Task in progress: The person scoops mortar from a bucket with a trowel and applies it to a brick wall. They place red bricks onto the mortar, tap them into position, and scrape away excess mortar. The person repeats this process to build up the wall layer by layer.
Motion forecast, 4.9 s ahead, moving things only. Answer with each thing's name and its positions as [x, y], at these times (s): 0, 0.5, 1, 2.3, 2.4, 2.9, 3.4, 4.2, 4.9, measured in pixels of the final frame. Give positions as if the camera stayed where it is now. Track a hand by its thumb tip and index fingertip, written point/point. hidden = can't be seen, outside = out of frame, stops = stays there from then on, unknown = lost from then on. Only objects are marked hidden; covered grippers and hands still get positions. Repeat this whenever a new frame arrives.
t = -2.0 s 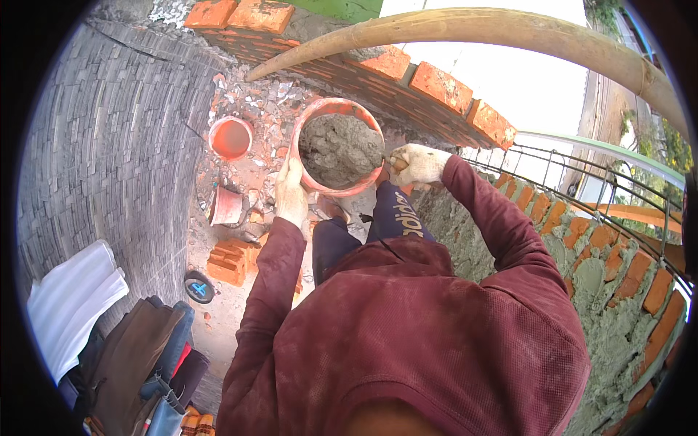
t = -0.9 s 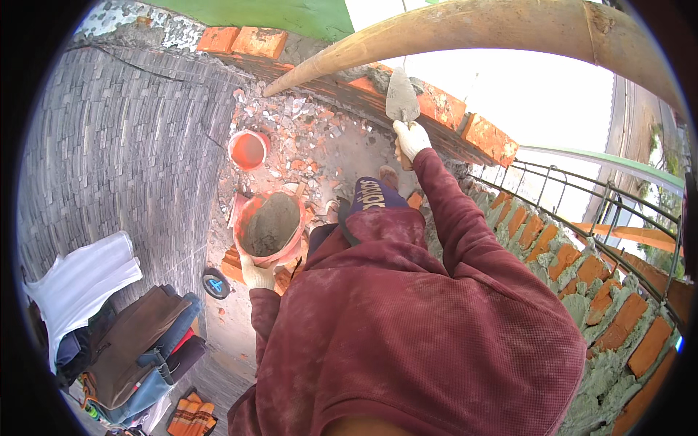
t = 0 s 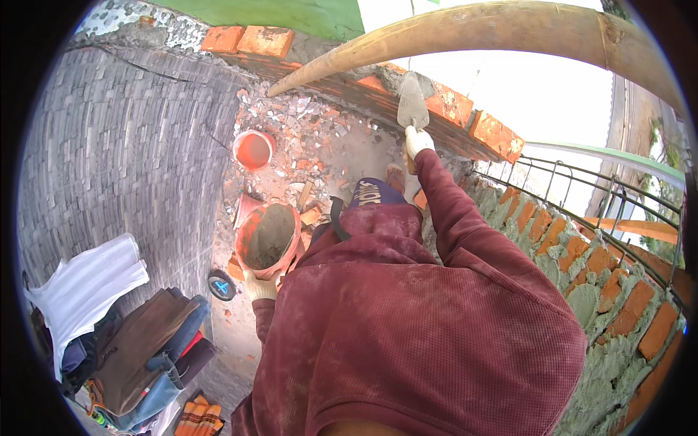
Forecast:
orange bucket of mortar: [268, 239] [268, 233] [261, 225] [288, 220] [291, 219] [290, 208] [299, 192] [343, 175] [361, 167]
wooden-handled trowel: [412, 110] [398, 100] [418, 121] [458, 77] [454, 88] [446, 133] [316, 159] [358, 196] [448, 155]
left hand: [274, 271]/[248, 258] [266, 260]/[246, 247] [243, 253]/[241, 242] [256, 246]/[261, 238] [258, 245]/[262, 235] [253, 231]/[259, 222] [256, 190]/[264, 169] [302, 160]/[309, 141] [319, 166]/[324, 153]
right hand: [408, 130]/[409, 136] [394, 119]/[398, 124] [416, 136]/[417, 142] [474, 94]/[476, 83] [476, 113]/[479, 101] [466, 147]/[467, 140] [349, 191]/[353, 182] [386, 229]/[385, 221] [473, 202]/[470, 191]

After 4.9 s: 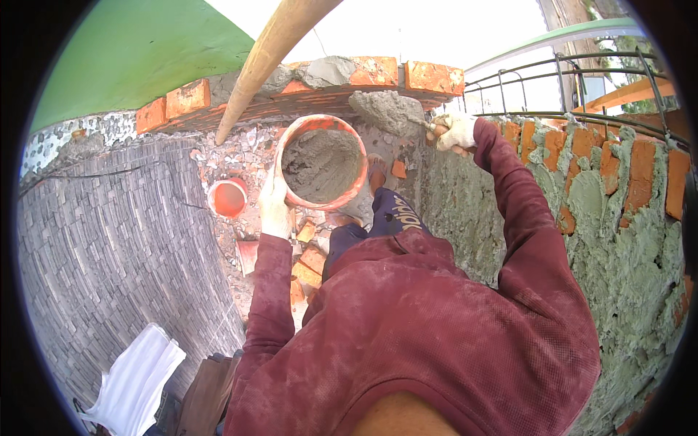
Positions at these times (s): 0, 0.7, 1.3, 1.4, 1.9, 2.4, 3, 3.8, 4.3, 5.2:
orange bucket of mortar: [321, 162] [289, 212] [282, 213] [283, 209] [288, 205] [286, 210] [296, 208] [279, 214] [271, 219] [282, 186]
wooden-handled trowel: [397, 114] [423, 97] [413, 98] [406, 94] [399, 96] [409, 47] [422, 92] [406, 86] [405, 91] [404, 98]
left hand: [281, 179]/[282, 165] [253, 235]/[252, 223] [245, 238]/[244, 225] [248, 234]/[247, 219] [251, 228]/[250, 215] [253, 235]/[250, 223] [261, 233]/[261, 223] [243, 237]/[243, 227] [241, 243]/[242, 236] [250, 214]/[249, 206]
right hand: [441, 147]/[434, 138] [429, 108]/[424, 121] [417, 113]/[414, 121] [410, 110]/[407, 118] [402, 111]/[404, 117] [434, 59]/[435, 53] [431, 100]/[423, 113] [413, 103]/[423, 104] [433, 45]/[439, 44] [432, 104]/[433, 99]

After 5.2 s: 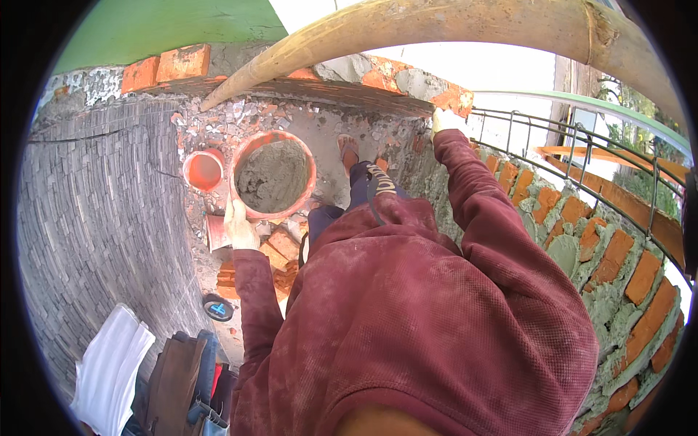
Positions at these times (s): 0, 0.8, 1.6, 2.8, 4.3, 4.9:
orange bucket of mortar: [273, 174] [238, 208] [246, 213] [283, 166] [274, 205] [273, 203]
wooden-handled trowel: [412, 107] [260, 194] [272, 200] [341, 63] [348, 83] [343, 83]
left hand: [236, 200]/[234, 189] [197, 225]/[196, 205] [208, 232]/[205, 211] [246, 188]/[245, 174] [242, 227]/[240, 215] [241, 227]/[240, 217]
right hand: [439, 119]/[440, 115] [296, 197]/[291, 187] [311, 204]/[302, 201] [369, 91]/[366, 76] [352, 104]/[360, 109] [350, 102]/[360, 107]

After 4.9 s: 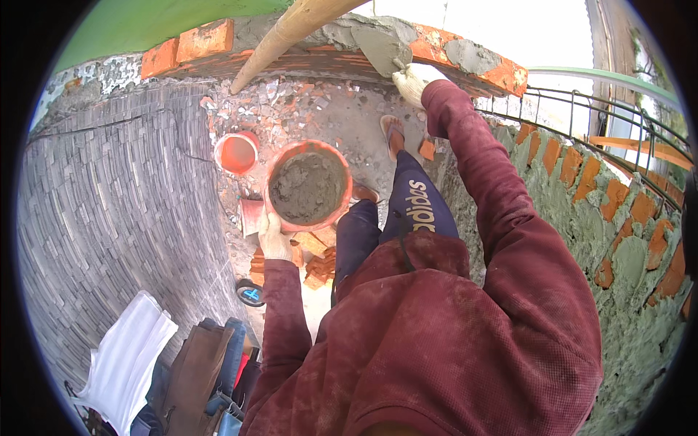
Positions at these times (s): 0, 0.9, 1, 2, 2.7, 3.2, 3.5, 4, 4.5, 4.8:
orange bucket of mortar: [309, 186] [308, 204] [308, 204] [304, 196] [297, 200] [296, 193] [306, 189] [311, 165] [305, 157] [310, 165]
wooden-handled trowel: [385, 52] [359, 63] [359, 61] [394, 18] [376, 47] [377, 31] [378, 22] [447, 38] [396, 50] [396, 53]
left hand: [273, 212]/[272, 201] [279, 231]/[277, 218] [279, 230]/[277, 218] [265, 225]/[262, 213] [260, 225]/[258, 213] [270, 227]/[267, 215] [283, 230]/[280, 222] [280, 210]/[278, 202] [273, 202]/[274, 194] [277, 205]/[275, 197]
right hand: [394, 73]/[405, 80] [392, 74]/[399, 67] [390, 75]/[398, 68] [417, 45]/[418, 40] [383, 75]/[386, 77] [430, 40]/[429, 27] [407, 38]/[408, 30] [474, 70]/[474, 55] [414, 70]/[415, 74] [421, 76]/[421, 76]

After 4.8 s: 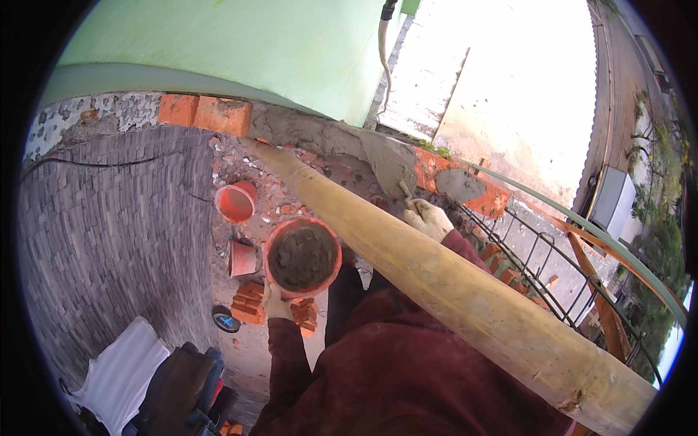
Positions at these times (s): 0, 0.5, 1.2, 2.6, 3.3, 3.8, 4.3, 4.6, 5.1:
orange bucket of mortar: [302, 257] [306, 249] [308, 252] [309, 204] [312, 210] stops
wooden-handled trowel: [395, 171] [389, 129] [367, 152] [327, 206] [332, 192] [316, 211] stops
red brick: hidden hidden [299, 282] [299, 282] [299, 267] [293, 276] [348, 236] [365, 206] [318, 279]
left hand: [270, 280]/[269, 270] [275, 275]/[273, 266] [289, 259]/[286, 248] [302, 213]/[302, 207] [312, 269]/[289, 271] [290, 283]/[279, 266] [341, 251]/[338, 209] [355, 222]/[352, 197] [310, 285]/[313, 277]
right hand: [408, 209]/[410, 203] [416, 174]/[419, 156] [381, 183]/[386, 171] [346, 222]/[349, 211] [355, 206]/[355, 192] [318, 285]/[313, 253] [361, 277]/[375, 222] [377, 245]/[383, 201] [344, 221]/[350, 208]

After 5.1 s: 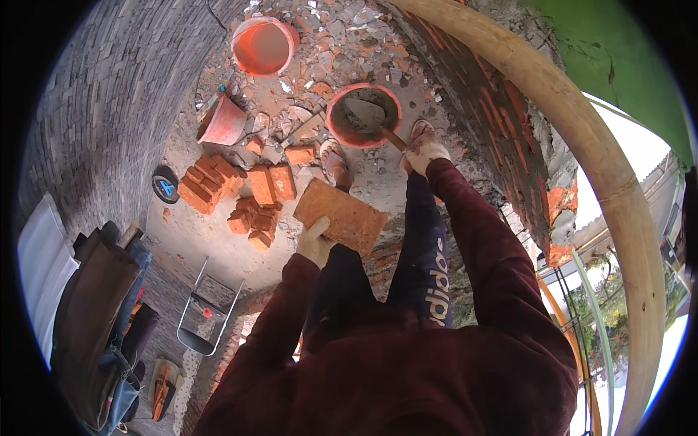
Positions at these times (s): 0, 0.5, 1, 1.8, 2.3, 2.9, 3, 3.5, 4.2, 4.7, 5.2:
wooden-handled trowel: [371, 119] [368, 119] [367, 128] [425, 164] [551, 49] [524, 57] [531, 73] [445, 170] [376, 125] stops
red brick: [340, 217] [336, 249] [335, 249] [334, 239] [333, 228] [337, 226] [340, 227] [326, 232] [395, 208] [535, 173] [573, 105]
left hand: [326, 221]/[329, 207] [329, 264]/[329, 242] [331, 264]/[329, 239] [321, 245]/[321, 222] [319, 235]/[317, 207] [321, 233]/[319, 207] [321, 234]/[320, 207] [307, 237]/[310, 209] [373, 211]/[374, 175] [440, 145]/[432, 131] [542, 19]/[507, 5]
right hand: [404, 155]/[416, 144] [393, 139]/[397, 129] [389, 142]/[390, 139] [440, 226]/[443, 199] [529, 188]/[545, 166] [547, 119]/[532, 122] [550, 134]/[538, 132] [447, 209]/[452, 190] [435, 246]/[438, 210] [550, 227]/[555, 205] [581, 156]/[582, 136]

